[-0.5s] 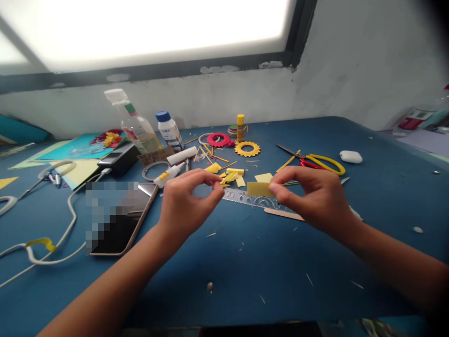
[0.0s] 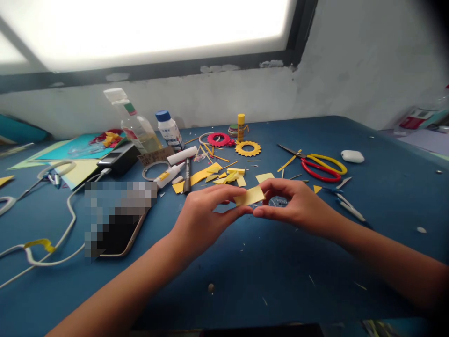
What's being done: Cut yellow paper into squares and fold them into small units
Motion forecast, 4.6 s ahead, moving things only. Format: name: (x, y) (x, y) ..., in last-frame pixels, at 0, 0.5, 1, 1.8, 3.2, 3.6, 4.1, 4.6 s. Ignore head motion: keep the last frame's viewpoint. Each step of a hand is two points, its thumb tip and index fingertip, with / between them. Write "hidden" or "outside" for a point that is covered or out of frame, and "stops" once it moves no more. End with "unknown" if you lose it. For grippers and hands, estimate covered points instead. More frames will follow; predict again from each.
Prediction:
small yellow paper square: (250, 196) (248, 212) (246, 217) (249, 223) stops
left hand: (250, 209)/(246, 195) (248, 207)/(250, 198) (238, 212)/(245, 202) (235, 227)/(244, 229) (238, 228)/(246, 230) stops
right hand: (254, 213)/(255, 202) (252, 206)/(249, 205) (252, 214)/(253, 213) (262, 224)/(249, 225) (265, 233)/(252, 231) (263, 234)/(251, 234) stops

